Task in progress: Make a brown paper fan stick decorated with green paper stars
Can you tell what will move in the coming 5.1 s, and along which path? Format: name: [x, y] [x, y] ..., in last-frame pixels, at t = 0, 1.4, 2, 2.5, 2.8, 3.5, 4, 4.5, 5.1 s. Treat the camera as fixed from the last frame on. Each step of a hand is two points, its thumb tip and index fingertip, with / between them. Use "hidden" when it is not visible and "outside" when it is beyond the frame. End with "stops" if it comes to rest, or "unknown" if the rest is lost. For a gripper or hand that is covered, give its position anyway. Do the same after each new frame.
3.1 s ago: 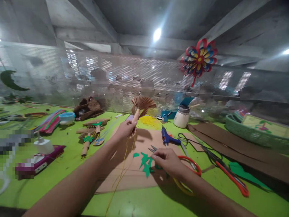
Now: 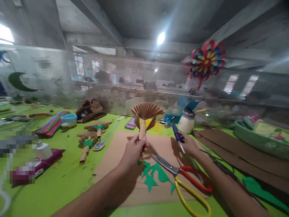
brown pleated paper fan stick: [144, 124] [155, 130] [155, 130] [155, 130] [155, 130] [154, 130] [151, 128] [144, 125] [144, 125]
blue hot glue gun: [178, 136] [183, 143] [181, 144] [181, 141] [179, 144] [180, 143] [179, 144] [181, 143] [172, 145]
left hand: [147, 138]/[146, 141] [156, 146]/[157, 151] [154, 146]/[155, 149] [155, 145]/[156, 149] [154, 145]/[156, 149] [153, 145]/[154, 151] [149, 143]/[150, 148] [144, 139]/[144, 142] [143, 138]/[146, 141]
right hand: [178, 142]/[176, 135] [184, 150]/[178, 156] [183, 150]/[184, 162] [183, 147]/[182, 159] [181, 149]/[180, 161] [181, 149]/[179, 159] [181, 150]/[177, 159] [179, 147]/[177, 143] [180, 149]/[177, 146]

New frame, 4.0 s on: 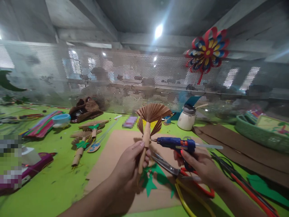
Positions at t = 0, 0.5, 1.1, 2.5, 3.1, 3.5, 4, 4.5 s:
brown pleated paper fan stick: [148, 127] [140, 124] [141, 124] [142, 125] [142, 125] [148, 129] [156, 135] [154, 134]
blue hot glue gun: [178, 145] [180, 142] [172, 143] stops
green paper star: [150, 186] [150, 186] [150, 186] [150, 186] [151, 189] [160, 172] [158, 164] [157, 164]
left hand: [145, 144]/[147, 149] [140, 140]/[141, 143] [139, 139]/[143, 142] [139, 137]/[142, 141] [140, 138]/[141, 141] [146, 143]/[147, 148] [154, 152]/[154, 155] [157, 157]/[155, 151]
right hand: [181, 151]/[177, 160] [178, 146]/[176, 141] [179, 147]/[176, 144] [152, 191]/[153, 181] [156, 186]/[155, 183] [161, 165]/[161, 164] [162, 157]/[158, 151] [160, 158]/[158, 152]

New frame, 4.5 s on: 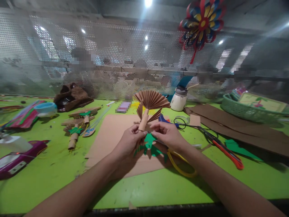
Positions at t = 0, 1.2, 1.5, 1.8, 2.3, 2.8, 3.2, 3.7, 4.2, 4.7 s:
brown pleated paper fan stick: [146, 114] [140, 110] [139, 109] [139, 110] [139, 110] [136, 108] [138, 111] [144, 111] [141, 110] [144, 114]
green paper star: [149, 139] [150, 131] [150, 131] [151, 132] [150, 133] [149, 129] [150, 128] [150, 134] [149, 131] [149, 127]
left hand: [149, 133]/[147, 128] [146, 130]/[143, 127] [148, 132]/[143, 125] [144, 132]/[142, 127] [148, 132]/[143, 124] [145, 129]/[141, 123] [137, 123]/[142, 125] [149, 134]/[148, 126] [148, 132]/[144, 124] [139, 123]/[145, 133]
right hand: [152, 134]/[150, 129] [155, 129]/[156, 134] [155, 129]/[156, 134] [155, 129]/[157, 134] [155, 129]/[155, 135] [150, 135]/[152, 139] [152, 132]/[155, 138] [154, 138]/[158, 143] [154, 132]/[157, 136] [156, 128]/[157, 132]

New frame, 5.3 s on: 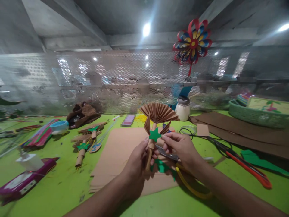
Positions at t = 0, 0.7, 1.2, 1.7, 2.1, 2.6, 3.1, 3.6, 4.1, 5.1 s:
left hand: [148, 140]/[156, 149] [153, 142]/[158, 149] [154, 141]/[157, 149] [156, 141]/[157, 149] [155, 142]/[154, 150] [155, 141]/[154, 150] [150, 139]/[151, 152] [153, 141]/[157, 149] stops
right hand: [161, 136]/[162, 142] [161, 137]/[163, 144] [161, 138]/[164, 146] [160, 140]/[163, 147] [161, 141]/[163, 149] [160, 141]/[162, 147] [165, 134]/[167, 138] [161, 139]/[164, 147] stops

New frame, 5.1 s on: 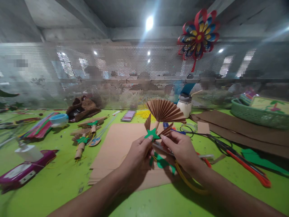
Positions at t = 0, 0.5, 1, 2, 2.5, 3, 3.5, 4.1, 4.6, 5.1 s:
brown pleated paper fan stick: [156, 125] [157, 126] [155, 126] [146, 119] [144, 120] [128, 111] [136, 114] [145, 116] [142, 118] [144, 119]
green paper star: [152, 134] [153, 135] [151, 134] [144, 129] [142, 129] [127, 119] [136, 122] [146, 128] stops
left hand: [154, 137]/[155, 148] [155, 137]/[155, 148] [152, 136]/[155, 148] [141, 131]/[148, 146] [142, 130]/[144, 140] [129, 121]/[131, 129] [139, 126]/[141, 130] [149, 132]/[151, 137] [146, 131]/[150, 136] [146, 133]/[151, 136]
right hand: [161, 136]/[164, 144] [161, 136]/[165, 145] [161, 137]/[162, 144] [152, 149]/[153, 156] [154, 149]/[155, 156] [152, 151]/[155, 158] [147, 152]/[148, 158] [142, 155]/[148, 161] [142, 158]/[144, 163] [142, 158]/[143, 166]

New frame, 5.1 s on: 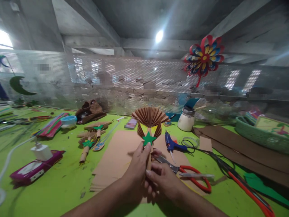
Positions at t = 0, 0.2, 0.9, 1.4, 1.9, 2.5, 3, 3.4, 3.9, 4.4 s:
brown pleated paper fan stick: [149, 131] [148, 131] [159, 136] [151, 131] [149, 131] [153, 132] [154, 132] [151, 131] [148, 130] [147, 129]
green paper star: [149, 139] [148, 139] [155, 143] [149, 138] [148, 138] [151, 140] [152, 140] [150, 139] [147, 137] [145, 136]
left hand: [150, 145]/[154, 148] [150, 144]/[153, 151] [157, 148]/[158, 156] [151, 143]/[154, 155] [151, 142]/[153, 147] [154, 144]/[157, 146] [155, 146]/[157, 148] [153, 144]/[156, 147] [150, 141]/[150, 146] [148, 141]/[150, 146]
right hand: [144, 170]/[144, 178] [144, 172]/[147, 181] [170, 140]/[170, 148] [161, 151]/[160, 159] [161, 155]/[159, 147] [159, 156]/[154, 149] [159, 157]/[154, 149] [171, 142]/[169, 137] [175, 139]/[173, 139] [169, 145]/[168, 145]

